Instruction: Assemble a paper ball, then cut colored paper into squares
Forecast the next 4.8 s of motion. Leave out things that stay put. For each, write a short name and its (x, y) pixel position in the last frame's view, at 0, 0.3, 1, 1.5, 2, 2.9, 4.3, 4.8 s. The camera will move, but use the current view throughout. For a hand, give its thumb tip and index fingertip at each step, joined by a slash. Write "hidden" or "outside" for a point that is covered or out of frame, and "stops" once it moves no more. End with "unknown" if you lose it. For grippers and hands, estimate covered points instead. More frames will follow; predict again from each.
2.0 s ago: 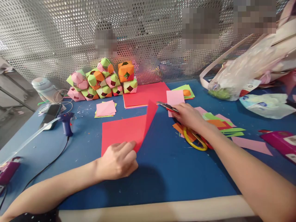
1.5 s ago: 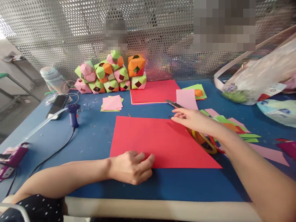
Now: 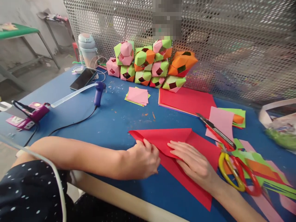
red paper sheet: (178, 151) (185, 152) (182, 151) (182, 150) (181, 151) (181, 150) (185, 149) (184, 149)
left hand: (157, 169)/(152, 156) (141, 144)/(138, 145) (133, 128)/(135, 131) (131, 129)/(133, 133) (131, 129)/(134, 132) stops
right hand: (179, 156)/(168, 153) (178, 157)/(168, 153) (180, 165)/(167, 162) (182, 167)/(169, 165) (184, 169)/(173, 167) (186, 170)/(174, 169) unknown

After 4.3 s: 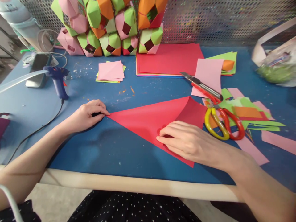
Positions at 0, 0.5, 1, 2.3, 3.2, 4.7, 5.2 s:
left hand: (105, 114)/(109, 117) (104, 114)/(109, 117) (104, 114)/(109, 117) (152, 127)/(158, 114) (119, 117)/(125, 103) (131, 139)/(126, 126) (132, 143)/(123, 128)

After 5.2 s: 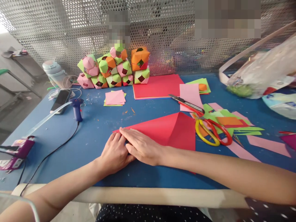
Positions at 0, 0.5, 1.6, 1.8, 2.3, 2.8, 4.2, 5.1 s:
red paper sheet: (166, 134) (161, 141) (161, 140) (159, 141) (166, 136) (166, 133) (161, 130) (161, 130)
left hand: (139, 155)/(131, 142) (136, 151)/(134, 137) (117, 134)/(110, 136) (108, 130)/(108, 132) (111, 134)/(115, 135) (112, 134)/(117, 135) (111, 129)/(115, 129) (110, 129)/(114, 128)
right hand: (127, 144)/(121, 130) (154, 125)/(155, 112) (163, 126)/(166, 112) (153, 133)/(153, 115) (134, 144)/(125, 132) (136, 144)/(126, 135) (127, 131)/(121, 128) (128, 132)/(122, 130)

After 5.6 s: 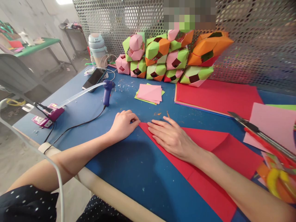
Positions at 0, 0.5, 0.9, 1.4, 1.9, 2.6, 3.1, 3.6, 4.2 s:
red paper sheet: (210, 155) (209, 153) (212, 152) (212, 152) (213, 153) (212, 152) (211, 152) (210, 153) (196, 157)
left hand: (137, 121)/(138, 125) (134, 122)/(138, 120) (147, 132)/(147, 135) (135, 120)/(137, 122) (134, 119)/(138, 122) (144, 133)/(140, 135) (145, 133)/(142, 133) (145, 132)/(143, 129) (142, 130)/(141, 129)
right hand: (155, 135)/(147, 131) (155, 135)/(148, 131) (155, 134)/(147, 130) (155, 134)/(145, 129) (156, 135)/(145, 130) (155, 134)/(145, 129) (155, 134)/(145, 128) (155, 133)/(148, 125) (180, 137)/(189, 122)

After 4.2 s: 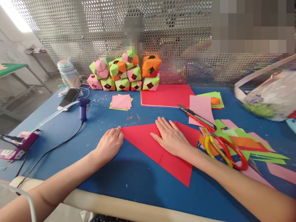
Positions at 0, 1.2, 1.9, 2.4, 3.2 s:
red paper sheet: (164, 147) (168, 145) (197, 166) (193, 161) (191, 158)
left hand: (121, 137)/(121, 136) (100, 121)/(105, 119) (121, 135)/(125, 135) (141, 162)/(146, 153) (141, 165)/(148, 157)
right hand: (151, 134)/(155, 121) (115, 146)/(112, 128) (138, 179)/(124, 150) (179, 155)/(169, 147) (173, 168)/(173, 147)

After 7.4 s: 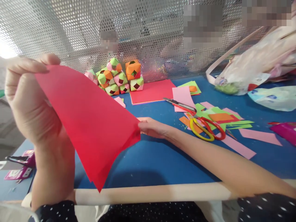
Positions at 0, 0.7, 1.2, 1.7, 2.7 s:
red paper sheet: (95, 120) (141, 134) (147, 128) (154, 99) (140, 145)
left hand: (52, 77)/(40, 80) (116, 112)/(109, 104) (126, 113)/(128, 98) (134, 85)/(134, 86) (113, 161)/(119, 159)
right hand: (133, 121)/(124, 125) (158, 126)/(154, 121) (165, 118)/(158, 105) (172, 108)/(173, 89) (166, 143)/(160, 145)

